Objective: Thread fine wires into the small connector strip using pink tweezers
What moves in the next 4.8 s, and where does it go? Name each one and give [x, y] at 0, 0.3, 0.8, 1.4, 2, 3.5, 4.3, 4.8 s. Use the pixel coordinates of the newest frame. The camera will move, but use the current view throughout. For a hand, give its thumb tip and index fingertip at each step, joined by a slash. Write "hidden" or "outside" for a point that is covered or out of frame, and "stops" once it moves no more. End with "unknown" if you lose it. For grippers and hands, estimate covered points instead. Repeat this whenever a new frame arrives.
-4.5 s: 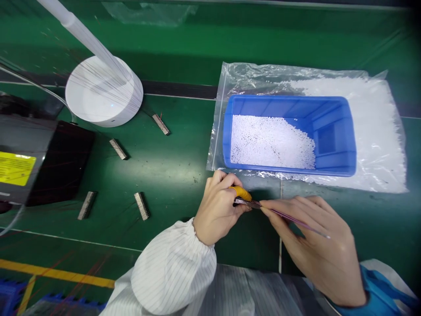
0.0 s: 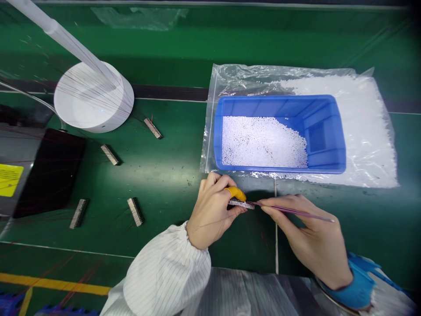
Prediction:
pink tweezers: [291, 212] [291, 212] [291, 213] [290, 212] [281, 218] [366, 161] [298, 145] [315, 139]
right hand: [267, 211]/[262, 205] [265, 212]/[261, 206] [265, 212]/[259, 206] [266, 212]/[261, 206] [263, 216]/[258, 208] [311, 168]/[315, 149] [276, 152]/[275, 150] [289, 147]/[289, 142]

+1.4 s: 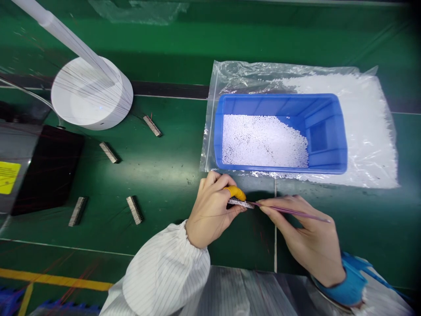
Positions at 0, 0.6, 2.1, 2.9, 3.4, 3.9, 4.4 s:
pink tweezers: [289, 212] [281, 217] [369, 161] [300, 145] [317, 138] [311, 147] [325, 146]
right hand: [265, 211]/[261, 206] [262, 215]/[257, 207] [313, 168]/[317, 148] [276, 151]/[276, 149] [290, 146]/[290, 141] [288, 153]/[286, 149] [297, 153]/[296, 149]

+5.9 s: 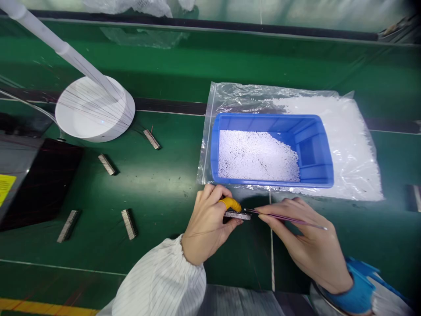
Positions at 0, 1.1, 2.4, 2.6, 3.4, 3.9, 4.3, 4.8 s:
pink tweezers: [286, 219] [284, 223] [279, 225] [279, 224] [287, 226] [329, 224] [330, 220] [300, 229]
left hand: [241, 217]/[235, 208] [241, 215]/[233, 211] [244, 217]/[235, 210] [242, 216]/[233, 210] [244, 217]/[236, 209] [243, 216]/[236, 208] [244, 219]/[240, 206] [250, 218]/[242, 210]
right hand: [266, 217]/[258, 212] [261, 221]/[256, 215] [260, 221]/[254, 218] [260, 222]/[254, 217] [266, 223]/[259, 217] [287, 221]/[285, 206] [291, 219]/[291, 206] [277, 229]/[271, 221]

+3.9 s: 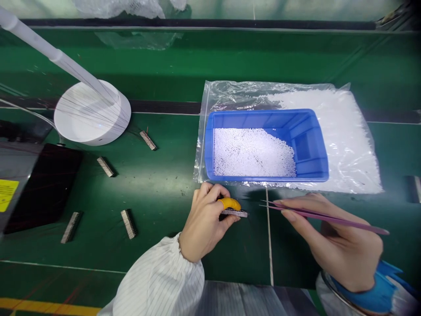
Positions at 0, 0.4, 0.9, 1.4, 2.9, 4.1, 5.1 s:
pink tweezers: [322, 218] [323, 214] [295, 224] [285, 221] [308, 220] [311, 160] [323, 170]
left hand: [240, 213]/[233, 205] [241, 216]/[237, 203] [246, 215]/[239, 207] [245, 214]/[240, 206] [248, 217]/[244, 208] [241, 214]/[238, 207] [238, 214]/[234, 206]
right hand: [282, 217]/[279, 202] [286, 215]/[284, 201] [273, 225]/[267, 217] [266, 221]/[261, 214] [281, 222]/[277, 213] [288, 164]/[286, 158] [285, 178]/[281, 169]

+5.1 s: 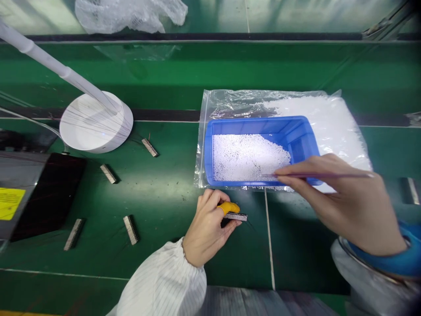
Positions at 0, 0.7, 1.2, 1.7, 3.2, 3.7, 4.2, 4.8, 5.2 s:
pink tweezers: [316, 176] [273, 220] [279, 218] [274, 220] [272, 222] [273, 223] [344, 184] [290, 164] [292, 164]
right hand: [282, 183]/[277, 174] [256, 221]/[251, 216] [260, 222]/[256, 215] [256, 220]/[251, 217] [255, 223]/[250, 218] [256, 223]/[252, 218] [306, 188]/[302, 176] [271, 172]/[273, 168] [275, 172]/[275, 167]

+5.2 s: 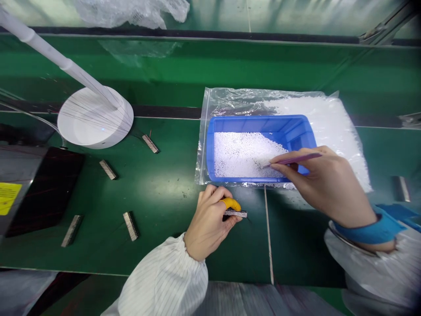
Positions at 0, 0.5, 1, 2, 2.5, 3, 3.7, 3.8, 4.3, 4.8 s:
pink tweezers: [293, 161] [285, 218] [276, 217] [279, 219] [280, 218] [277, 220] [300, 253] [295, 252] [286, 257] [285, 257]
right hand: [275, 168]/[276, 163] [265, 218]/[259, 212] [258, 217]/[254, 212] [261, 220]/[256, 214] [261, 220]/[256, 214] [258, 221]/[252, 214] [275, 249]/[271, 241] [274, 249]/[267, 241] [266, 253]/[260, 248] [267, 254]/[261, 248]

